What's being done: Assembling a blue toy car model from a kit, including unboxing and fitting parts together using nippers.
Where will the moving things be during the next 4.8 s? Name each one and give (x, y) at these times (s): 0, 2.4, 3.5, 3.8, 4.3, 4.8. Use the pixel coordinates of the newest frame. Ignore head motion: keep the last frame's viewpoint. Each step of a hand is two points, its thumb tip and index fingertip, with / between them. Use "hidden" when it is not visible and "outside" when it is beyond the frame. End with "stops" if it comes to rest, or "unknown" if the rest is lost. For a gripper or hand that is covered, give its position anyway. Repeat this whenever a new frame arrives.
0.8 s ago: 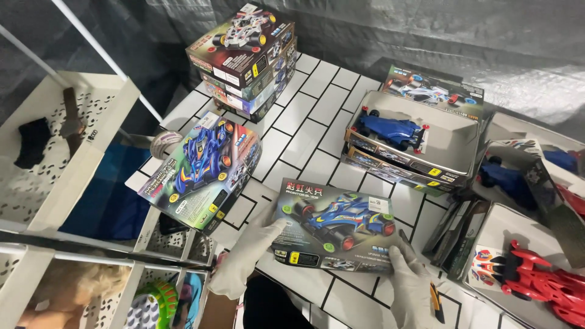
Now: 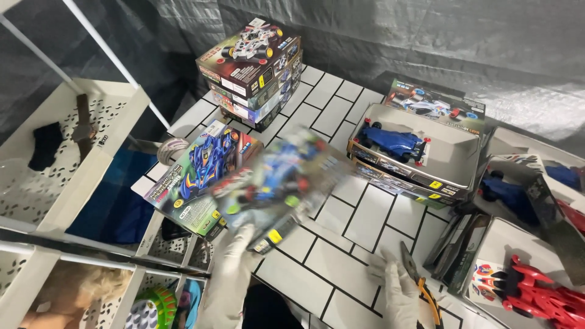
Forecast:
closed kit box with blue car picture: (279, 187) (194, 169) stops
grey cardboard box tray: (416, 149) (366, 193) (345, 266) stops
blue toy car body shell: (393, 143) (340, 186) (334, 264) stops
black toy car chassis: (391, 148) (337, 191) (340, 271) stops
small red guide roller: (419, 164) (376, 211) hidden hidden hidden (357, 305)
small red guide roller: (427, 140) (380, 172) (364, 253) (364, 252) (364, 252) hidden
left hand: (250, 227)/(252, 214) (247, 260)/(258, 235) (326, 271)/(325, 247) stops
right hand: (393, 263)/(383, 250) (383, 247)/(375, 260) (354, 286)/(365, 295) (376, 299)/(364, 297) (356, 295)/(362, 293) (358, 252)/(359, 251)

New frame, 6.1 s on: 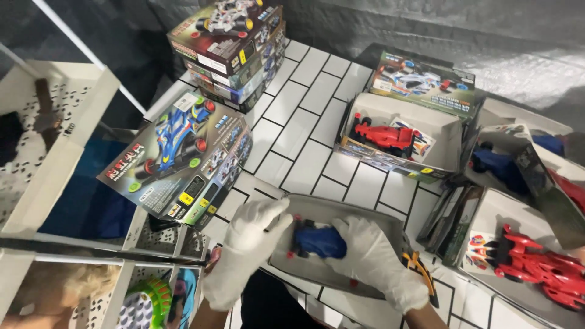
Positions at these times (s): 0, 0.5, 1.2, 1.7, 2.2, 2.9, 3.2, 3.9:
blue toy car body shell: (322, 241) (316, 223) (339, 240) (333, 237) (338, 235) (341, 241) (326, 217) (322, 228)
black toy car chassis: (315, 245) (312, 219) (340, 235) (336, 231) (340, 228) (345, 235) (324, 217) (315, 227)
left hand: (289, 217)/(288, 203) (322, 228)/(312, 228) (342, 250)/(325, 246) (336, 243)/(319, 244) (339, 243)/(323, 245) (344, 249)/(330, 245) (330, 203)/(329, 208) (300, 239)/(302, 224)
right hand: (325, 262)/(333, 228) (317, 254)/(323, 233) (354, 233)/(354, 250) (359, 248)/(352, 251) (348, 247)/(341, 236) (358, 232)/(356, 223) (363, 243)/(350, 232) (339, 258)/(342, 251)

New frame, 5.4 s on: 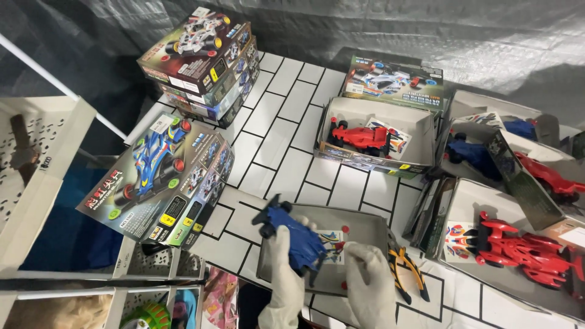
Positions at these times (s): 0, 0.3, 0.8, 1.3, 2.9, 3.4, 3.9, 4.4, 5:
blue toy car body shell: (296, 237) (305, 240) (307, 240) (324, 243) (304, 194) stops
black toy car chassis: (292, 237) (298, 239) (291, 236) (259, 228) (316, 251) (303, 237) (322, 208) (295, 198) (312, 194)
left hand: (276, 228)/(300, 220) (276, 229)/(313, 219) (276, 230)/(293, 208) (223, 225)/(250, 211) (312, 223)/(309, 225) (281, 212)/(284, 205) (310, 208)/(317, 211) (287, 197)/(290, 210) (311, 201)/(312, 198)
right hand: (343, 261)/(341, 248) (312, 278)/(332, 242) (317, 272)/(330, 247) (339, 265)/(345, 234) (331, 251)/(320, 246) (333, 231)/(329, 224) (333, 240)/(329, 243) (345, 231)/(339, 219) (323, 216)/(323, 215)

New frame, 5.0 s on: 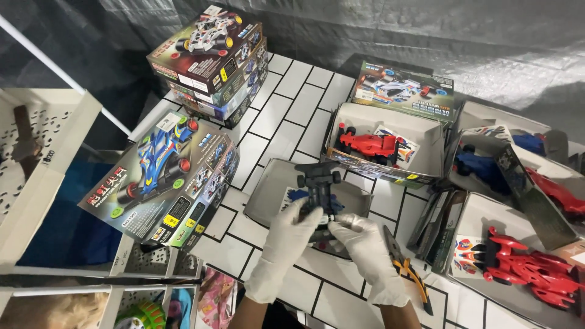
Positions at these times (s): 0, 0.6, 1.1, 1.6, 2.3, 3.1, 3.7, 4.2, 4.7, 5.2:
black toy car chassis: (320, 201) (316, 206) (299, 198) stops
small black toy wheel: hidden hidden hidden hidden (332, 244) (337, 238) (294, 216) (287, 221) (280, 226) (280, 226)
left hand: (319, 209)/(319, 205) (276, 213)/(290, 216) (315, 233)/(322, 227) (262, 224)/(281, 221) (330, 234)/(326, 244) (332, 231)/(335, 230) (301, 220)/(296, 205) (308, 230)/(304, 224) (334, 239)/(335, 244) (339, 245)/(335, 243)
right hand: (329, 224)/(329, 223) (333, 217)/(328, 219) (331, 248)/(331, 238) (376, 265)/(361, 260) (337, 251)/(333, 235) (347, 246)/(350, 238) (364, 248)/(335, 233) (329, 235)/(323, 229) (338, 249)/(335, 238) (340, 252)/(341, 249)

